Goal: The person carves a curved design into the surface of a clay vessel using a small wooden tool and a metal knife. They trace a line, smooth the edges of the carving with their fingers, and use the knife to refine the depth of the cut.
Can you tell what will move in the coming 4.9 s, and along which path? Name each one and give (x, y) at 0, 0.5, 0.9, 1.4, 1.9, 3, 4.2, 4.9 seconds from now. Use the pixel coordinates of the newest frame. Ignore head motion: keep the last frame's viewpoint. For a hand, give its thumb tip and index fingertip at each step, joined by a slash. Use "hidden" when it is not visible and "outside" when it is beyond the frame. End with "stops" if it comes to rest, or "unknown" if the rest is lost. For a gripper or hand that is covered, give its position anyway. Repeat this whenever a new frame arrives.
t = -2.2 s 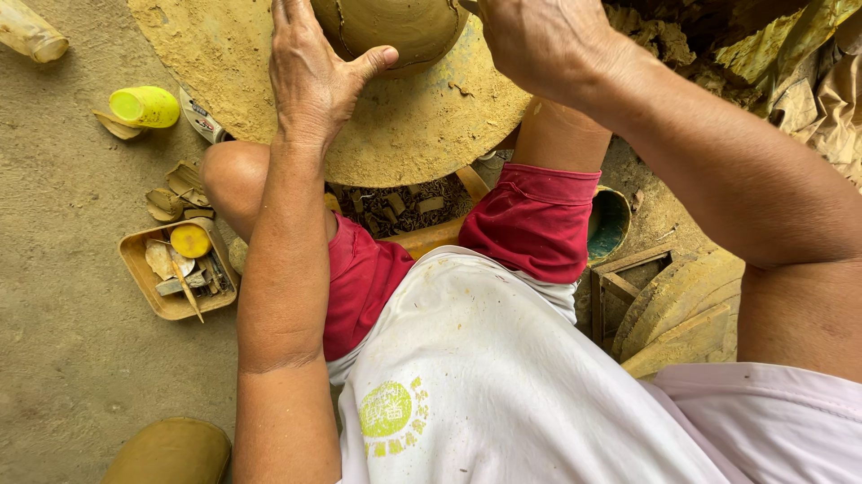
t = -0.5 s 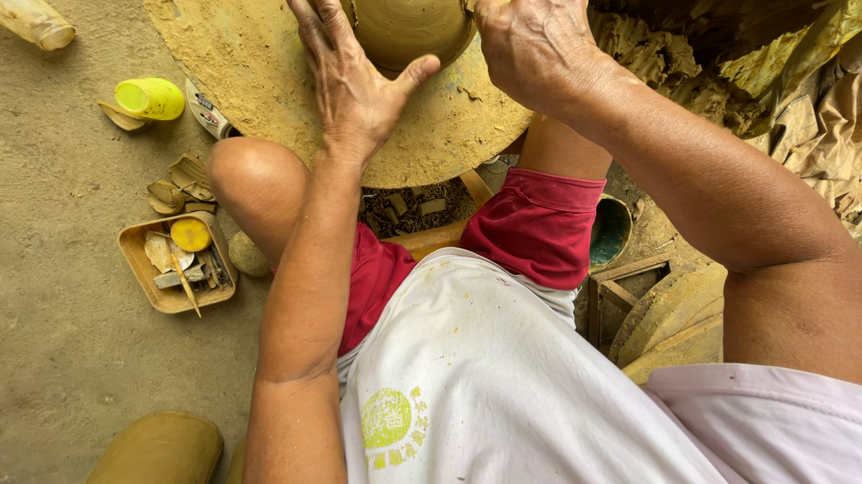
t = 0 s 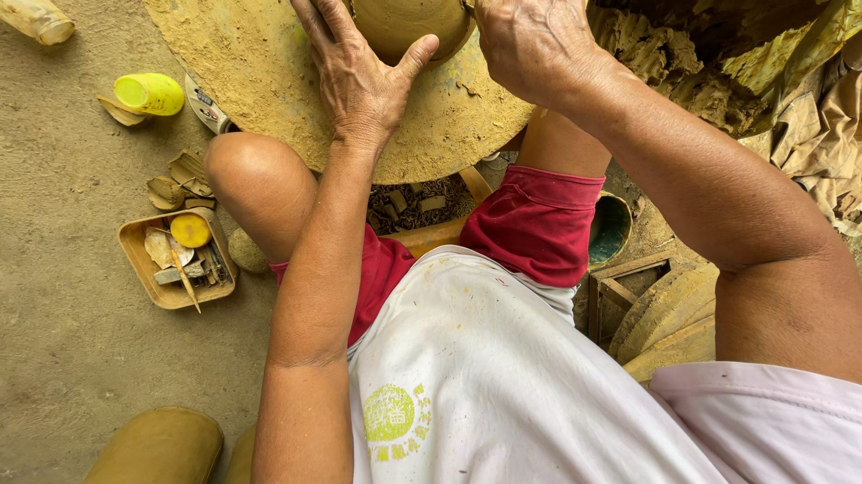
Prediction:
small metal knife: hidden (473, 14) (473, 13) (483, 20) (480, 24) (471, 55) stops
rounded clay vessel: (409, 24) (410, 29) (409, 27) (418, 36) (417, 36) (399, 41) (403, 41) (410, 41)
left hand: (427, 48)/outside (428, 48)/outside (439, 76)/outside (439, 72)/outside (440, 69)/outside (394, 90)/outside (421, 80)/(332, 10) (445, 73)/(338, 16)
right hand: (504, 22)/(490, 6) (492, 25)/(492, 14) (507, 29)/(497, 18) (503, 33)/(496, 31) (487, 38)/(496, 63) (479, 44)/(473, 75) (471, 51)/(466, 71) (470, 46)/(464, 74)

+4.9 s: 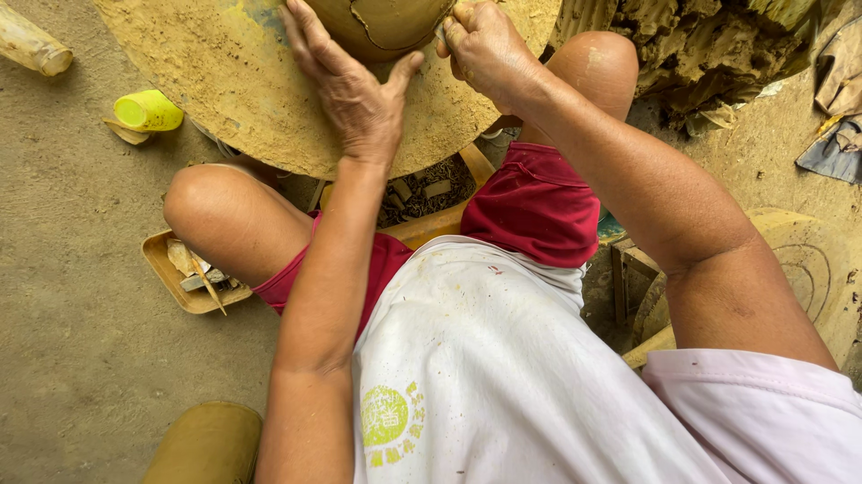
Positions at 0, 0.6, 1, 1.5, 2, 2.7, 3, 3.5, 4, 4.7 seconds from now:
small metal knife: (443, 32) (446, 40) (441, 48) (436, 54) (443, 54) (443, 47) (444, 44) (445, 41) (447, 36) (446, 30)
rounded clay vessel: (377, 26) (377, 28) (380, 27) (383, 23) (387, 17) (390, 5) (393, 3) (395, 5) (389, 1) outside
left hand: (423, 53)/(293, 12) (393, 71)/(293, 0) (396, 67)/(292, 5) (413, 55)/(298, 8) (391, 63)/outside (405, 53)/outside (410, 51)/outside (420, 46)/outside (427, 41)/outside (429, 34)/outside
right hand: (447, 20)/(444, 51) (451, 26)/(449, 59) (448, 34)/(441, 61) (441, 46)/(435, 65) (448, 46)/(442, 64) (445, 45)/(440, 51) (445, 42)/(439, 47) (447, 43)/(442, 46) (447, 33)/(445, 41) (445, 25)/(441, 29)

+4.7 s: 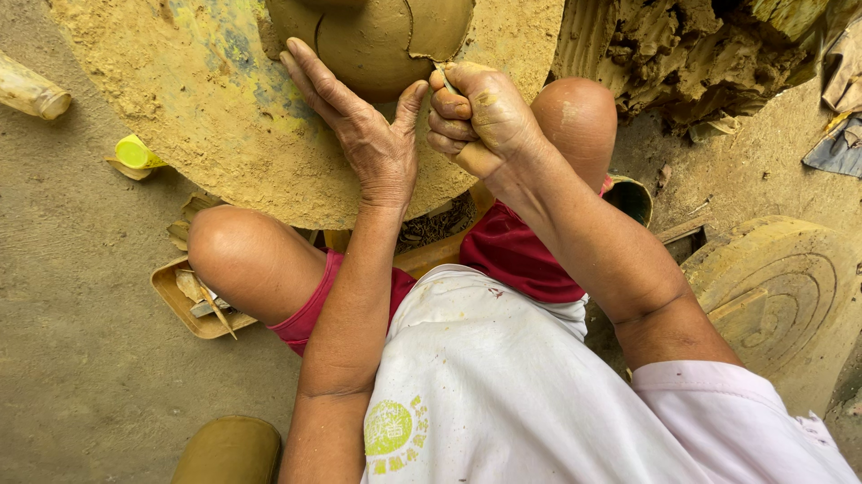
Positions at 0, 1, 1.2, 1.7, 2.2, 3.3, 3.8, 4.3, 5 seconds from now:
small metal knife: (444, 78) (449, 79) (448, 78) (445, 80) (442, 80) (430, 79) (423, 86) (509, 182) (547, 170)
rounded clay vessel: (377, 43) (382, 43) (384, 44) (383, 43) (384, 44) (382, 40) (388, 31) (378, 18) (364, 17)
left hand: (428, 79)/(302, 55) (412, 98)/(284, 35) (413, 99)/(284, 36) (416, 98)/(286, 35) (421, 96)/(288, 37) (424, 87)/(292, 33) (425, 81)/(290, 21) (383, 87)/outside (413, 100)/(272, 35)
right hand: (443, 73)/(439, 79) (451, 76)/(446, 82) (450, 78)/(446, 83) (449, 79)/(442, 87) (442, 82)/(437, 89) (425, 81)/(415, 85) (427, 101)/(413, 113) (518, 198)/(500, 206) (560, 189)/(550, 180)

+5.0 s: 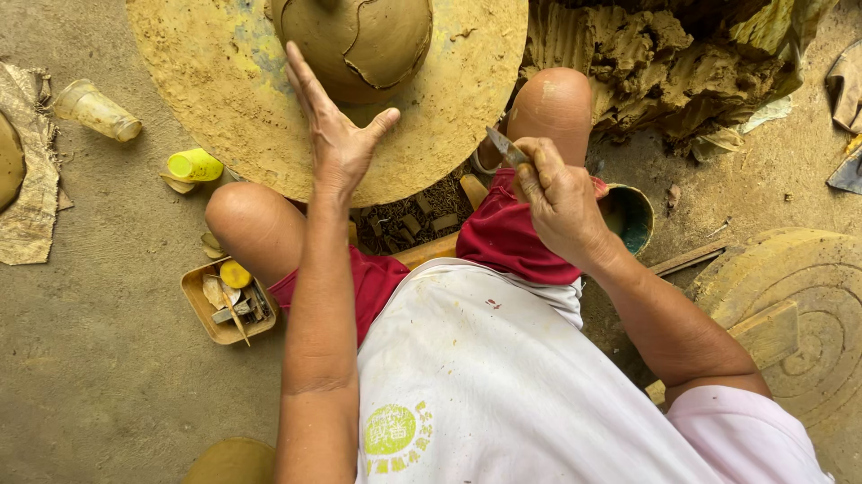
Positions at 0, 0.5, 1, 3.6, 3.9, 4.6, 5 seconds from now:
small metal knife: (506, 148) (450, 23) hidden hidden (409, 38) hidden hidden
rounded clay vessel: (354, 38) (343, 44) (347, 56) (350, 86) stops
clay-covered pottery wheel: (329, 89) (320, 95) (331, 140) stops
left hand: (398, 108)/(282, 52) (399, 112)/(288, 85) (411, 129)/(290, 83) (346, 102)/(312, 65) (338, 98)/(313, 62) (309, 87)/(301, 54) (306, 89)/(302, 55)
right hand: (519, 164)/(511, 158) (476, 25)/(479, 25) (435, 11)/(419, 7) unknown

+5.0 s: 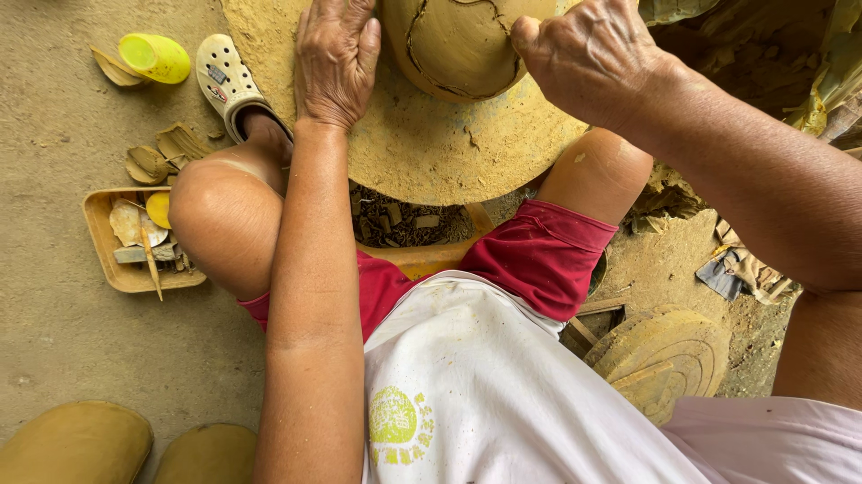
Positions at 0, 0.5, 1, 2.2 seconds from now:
small metal knife: hidden (516, 39) (529, 26) (564, 10)
rounded clay vessel: (453, 42) (453, 42) (467, 22) (503, 14)
clay-covered pottery wheel: (423, 112) (418, 106) (417, 83) (388, 53)
left hand: (373, 22)/outside (375, 29)/outside (405, 79)/(358, 13) (471, 102)/(404, 63)
right hand: (550, 41)/(541, 23) (576, 39)/(562, 19) (551, 20)/(539, 51) (564, 7)/(568, 28)

